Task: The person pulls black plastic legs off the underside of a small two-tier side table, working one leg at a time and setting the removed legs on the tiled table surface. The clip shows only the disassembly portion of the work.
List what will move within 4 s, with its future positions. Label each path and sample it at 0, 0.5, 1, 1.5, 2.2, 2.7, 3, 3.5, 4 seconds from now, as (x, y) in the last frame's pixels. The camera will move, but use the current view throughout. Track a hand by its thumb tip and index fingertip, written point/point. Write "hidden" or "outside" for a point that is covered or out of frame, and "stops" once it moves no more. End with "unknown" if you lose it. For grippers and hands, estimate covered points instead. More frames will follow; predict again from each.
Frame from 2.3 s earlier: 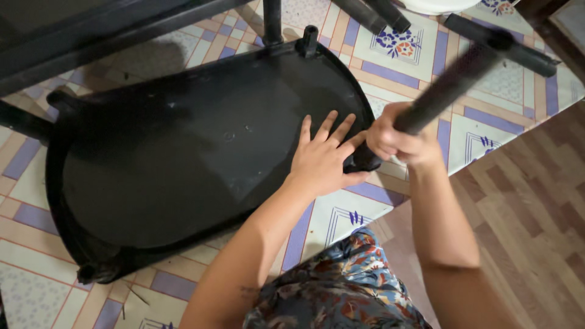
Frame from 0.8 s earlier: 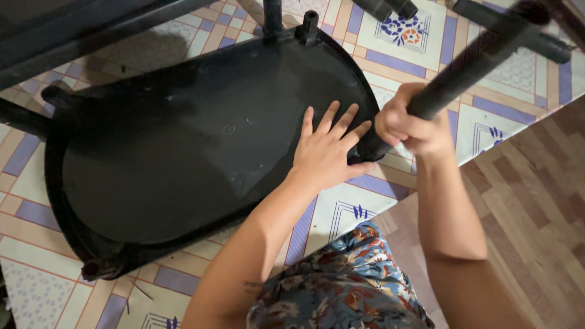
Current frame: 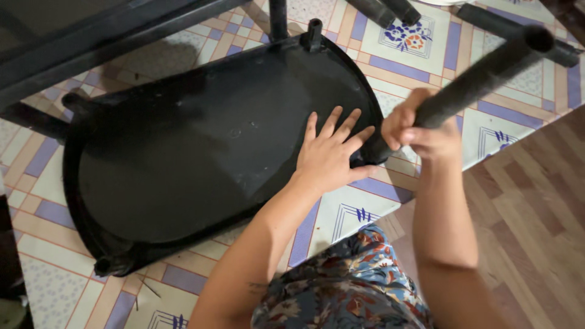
black plastic tube leg: (459, 93) (445, 97) (435, 95) (431, 94) (451, 86) (463, 94) (452, 93) (415, 130) (392, 131)
left hand: (374, 172)/(370, 128) (374, 176)/(374, 143) (373, 174)/(373, 142) (371, 174)/(369, 144) (370, 171)/(367, 142) (373, 173)/(370, 143) (374, 172)/(370, 141) (415, 170)/(382, 101) (425, 143)/(409, 139)
right hand: (394, 140)/(407, 128) (388, 138)/(402, 131) (382, 130)/(396, 130) (382, 111)/(394, 116) (410, 153)/(406, 140) (384, 122)/(394, 119) (385, 109)/(396, 120) (366, 92)/(371, 71) (317, 103)/(321, 72)

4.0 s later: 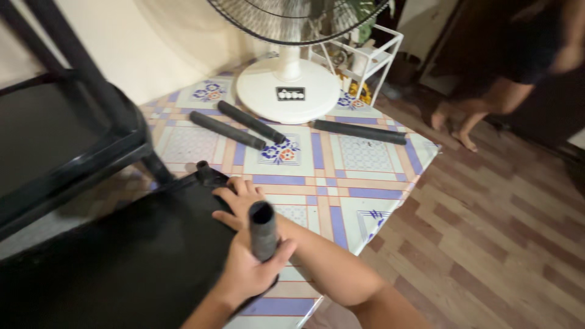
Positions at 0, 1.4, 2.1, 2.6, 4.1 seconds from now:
black plastic tube leg: (263, 239) (235, 250) (219, 267) (263, 230) (264, 237)
left hand: (291, 245)/(280, 243) (275, 265)/(247, 249) (258, 259)/(244, 269) (271, 263)/(257, 245) (266, 253)/(251, 243)
right hand: (218, 216)/(218, 190) (213, 215)/(217, 187) (203, 227)/(201, 195) (207, 216)/(204, 187) (206, 216)/(196, 193)

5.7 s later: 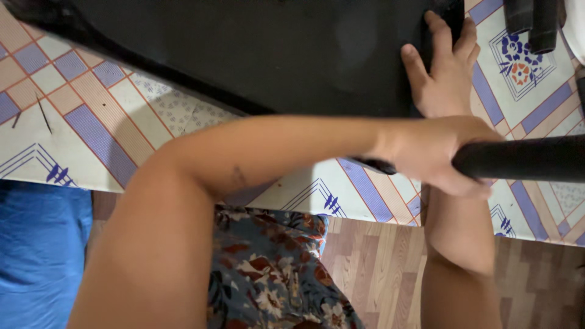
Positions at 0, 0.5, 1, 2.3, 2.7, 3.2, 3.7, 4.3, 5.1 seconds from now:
black plastic tube leg: (503, 160) (517, 158) (515, 164) (497, 155) (494, 150) (492, 149) (490, 142) (503, 149) (476, 151)
left hand: (490, 203)/(490, 186) (380, 172)/(411, 95) (388, 171)/(413, 99) unknown
right hand: (407, 54)/(431, 17) (542, 67)/(578, 24) outside/(574, 133) (555, 131)/(523, 154) (504, 125)/(504, 141) (484, 116)/(486, 123) (461, 115)/(468, 126) (460, 116)/(460, 129) (442, 167)/(442, 155)

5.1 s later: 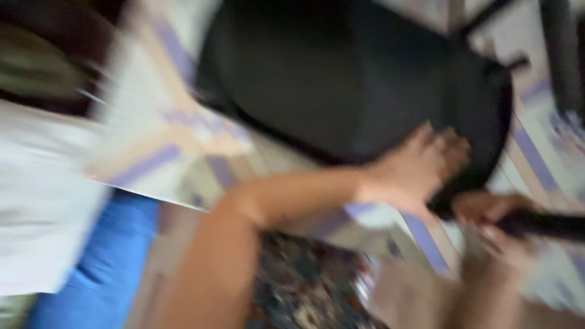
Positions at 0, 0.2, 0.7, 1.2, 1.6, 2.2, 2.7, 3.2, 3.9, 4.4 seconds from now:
black plastic table tray: (352, 91) (352, 91) (352, 91) (352, 91) (352, 91) (352, 91) (352, 91) (352, 91) (385, 95) (391, 150)
black plastic tube leg: (526, 222) (509, 215) (525, 214) (581, 235) (546, 233) outside (554, 245) (518, 192) (521, 195) (412, 285)
left hand: (432, 227)/(462, 153) (431, 223)/(461, 154) (433, 224)/(465, 157) (419, 224)/(453, 164) (412, 224)/(447, 161) (410, 227)/(446, 168) (421, 225)/(453, 162) (436, 209)/(468, 151) (443, 217)/(470, 188) (395, 304)/(394, 289)
right hand: (489, 238)/(488, 225) (477, 188)/(480, 198) (468, 188)/(466, 202) (497, 245)/(491, 233) (488, 197)/(487, 209) outside/(567, 278) (553, 221)/(548, 227) (523, 184)/(535, 177) (510, 185)/(511, 184) (441, 218)/(454, 208)

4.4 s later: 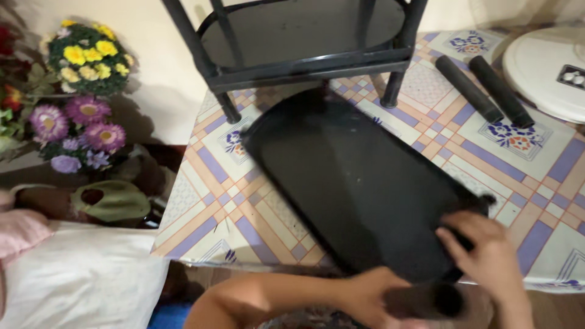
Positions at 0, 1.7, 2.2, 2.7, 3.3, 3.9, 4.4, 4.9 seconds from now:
black plastic table tray: (358, 190) (309, 154) stops
black plastic tube leg: (416, 300) (203, 165) stops
black plastic tube leg: (468, 90) (468, 90) (468, 90) (488, 109) (451, 156) (395, 189) (380, 188) (394, 227)
left hand: outside/(421, 320) (340, 194)/(349, 174) (343, 195)/(350, 174) (347, 196)/(351, 175) (355, 201)/(359, 180) (356, 202)/(362, 180) (356, 202)/(363, 179) (352, 200)/(359, 175)

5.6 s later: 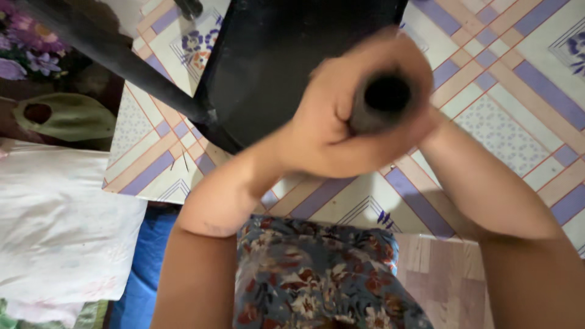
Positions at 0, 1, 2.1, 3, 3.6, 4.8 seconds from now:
black plastic tube leg: (377, 114) (341, 128) (350, 129) (340, 135) (351, 135) (324, 122)
left hand: (457, 108)/(434, 84) (375, 170)/(376, 153) (386, 158)/(371, 156) (379, 165)/(368, 157) (388, 173)/(379, 158) (389, 160)/(367, 154)
right hand: (336, 117)/(327, 106) (342, 142)/(309, 88) (327, 112)/(312, 83) (325, 125)/(304, 91) (320, 116)/(306, 88) (336, 126)/(322, 92)

